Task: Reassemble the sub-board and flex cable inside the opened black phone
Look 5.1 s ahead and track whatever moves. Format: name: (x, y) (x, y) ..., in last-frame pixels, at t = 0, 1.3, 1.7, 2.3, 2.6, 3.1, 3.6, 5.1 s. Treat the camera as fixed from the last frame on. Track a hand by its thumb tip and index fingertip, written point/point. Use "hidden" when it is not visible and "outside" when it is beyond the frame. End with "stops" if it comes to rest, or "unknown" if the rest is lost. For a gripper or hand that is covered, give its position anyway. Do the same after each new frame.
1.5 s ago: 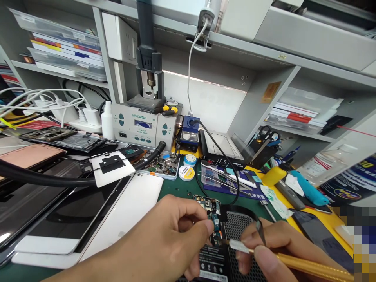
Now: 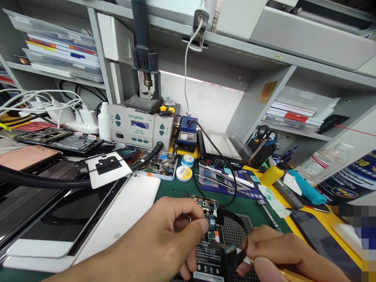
green sub-board with black flex cable: (211, 229) (221, 223) (221, 221) (219, 218) (219, 226) (214, 245) (214, 231) (212, 233)
gold-handled craft knife: hidden (264, 219) (265, 218) (266, 216) (267, 214) (251, 226) (251, 219) (253, 222)
left hand: (220, 225)/(204, 241) (229, 236)/(216, 231) (223, 226)/(210, 240) (220, 229)/(206, 242) (216, 231)/(210, 254) (213, 234)/(209, 251) (211, 223)/(204, 247) (207, 199)/(197, 220)

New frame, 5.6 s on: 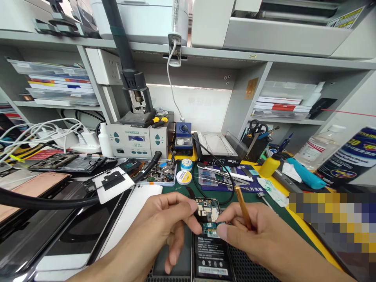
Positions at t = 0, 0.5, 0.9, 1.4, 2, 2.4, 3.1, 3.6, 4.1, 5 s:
green sub-board with black flex cable: (209, 229) (210, 230) (211, 230) (210, 231) (211, 223) (213, 217) (210, 213) (212, 214) (216, 215) (213, 217)
gold-handled craft knife: (245, 214) (245, 215) (244, 215) (245, 214) (248, 211) (247, 205) (247, 202) (246, 202) (242, 200) (254, 210)
left hand: (198, 199)/(198, 220) (199, 195)/(193, 225) (202, 198)/(199, 233) (202, 198)/(192, 226) (204, 222)/(197, 221) (207, 213)/(202, 224) (201, 206)/(197, 219) (201, 203)/(197, 223) (201, 218)/(210, 214) (210, 213)/(198, 223)
right hand: (213, 225)/(222, 236) (213, 226)/(222, 236) (213, 228)/(223, 238) (213, 224)/(223, 234) (215, 216)/(221, 227) (218, 208)/(228, 221) (221, 204)/(230, 218) (222, 206)/(236, 217) (226, 210)/(255, 220) (220, 211)/(232, 227)

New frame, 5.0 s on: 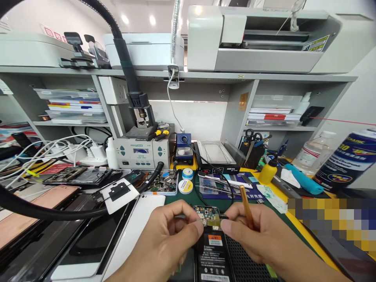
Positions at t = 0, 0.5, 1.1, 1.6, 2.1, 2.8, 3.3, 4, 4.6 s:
green sub-board with black flex cable: (211, 222) (212, 224) (212, 223) (212, 215) (212, 219) (213, 218) stops
left hand: (208, 218)/(198, 229) (210, 221)/(208, 236) (207, 214)/(196, 230) (200, 213)/(198, 222) (199, 222)/(197, 228) (208, 214)/(206, 226) (208, 210)/(210, 224) (210, 212)/(208, 224) (210, 210)/(208, 227)
right hand: (217, 217)/(230, 232) (216, 221)/(228, 235) (219, 217)/(229, 234) (221, 212)/(230, 224) (220, 215)/(231, 231) (220, 215)/(228, 229) (221, 211)/(231, 228) (221, 214)/(229, 231) (221, 209)/(228, 227)

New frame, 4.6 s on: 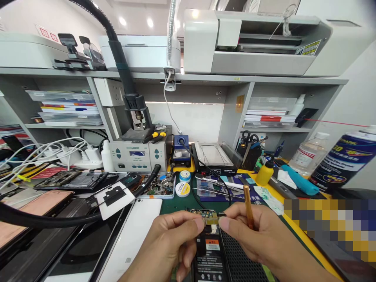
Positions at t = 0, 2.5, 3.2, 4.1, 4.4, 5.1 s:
green sub-board with black flex cable: (211, 221) (208, 229) (210, 237) (211, 237) (212, 239) (214, 244)
gold-handled craft knife: (250, 215) (237, 218) (240, 222) (228, 219) (228, 221) (226, 222)
right hand: (218, 213)/(225, 231) (211, 221)/(224, 238) (214, 237)/(227, 246) (217, 234)/(244, 240) (217, 234)/(244, 240) (214, 232)/(244, 243)

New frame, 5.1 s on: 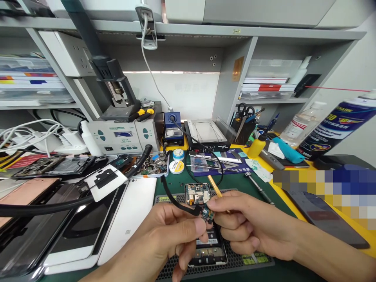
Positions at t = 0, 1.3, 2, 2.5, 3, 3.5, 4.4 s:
green sub-board with black flex cable: (207, 214) (202, 212) (199, 223) (202, 226) (201, 226) (200, 225) (202, 218)
gold-handled craft knife: (219, 193) (240, 206) (233, 204) (233, 208) (235, 211) (231, 202) (232, 198)
left hand: (208, 218)/(206, 240) (198, 201)/(191, 220) (196, 201)/(193, 221) (202, 208)/(197, 229) (204, 210)/(194, 227) (202, 202)/(198, 219) (203, 202)/(198, 218)
right hand: (207, 203)/(235, 210) (204, 217)/(213, 223) (203, 223)/(218, 231) (203, 222)/(222, 233) (203, 226)/(220, 237) (203, 227)/(223, 228) (204, 215)/(225, 223)

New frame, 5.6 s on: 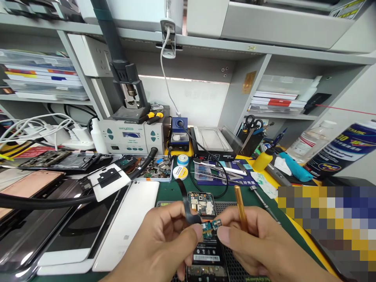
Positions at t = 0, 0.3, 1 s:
green sub-board with black flex cable: (209, 229) (207, 228) (200, 217)
gold-handled craft knife: (243, 215) (242, 215) (261, 223)
left hand: (217, 225)/(204, 235) (214, 226)/(206, 231) (202, 217)/(193, 232)
right hand: (215, 223)/(220, 232) (215, 224)/(218, 234) (243, 218)/(234, 239)

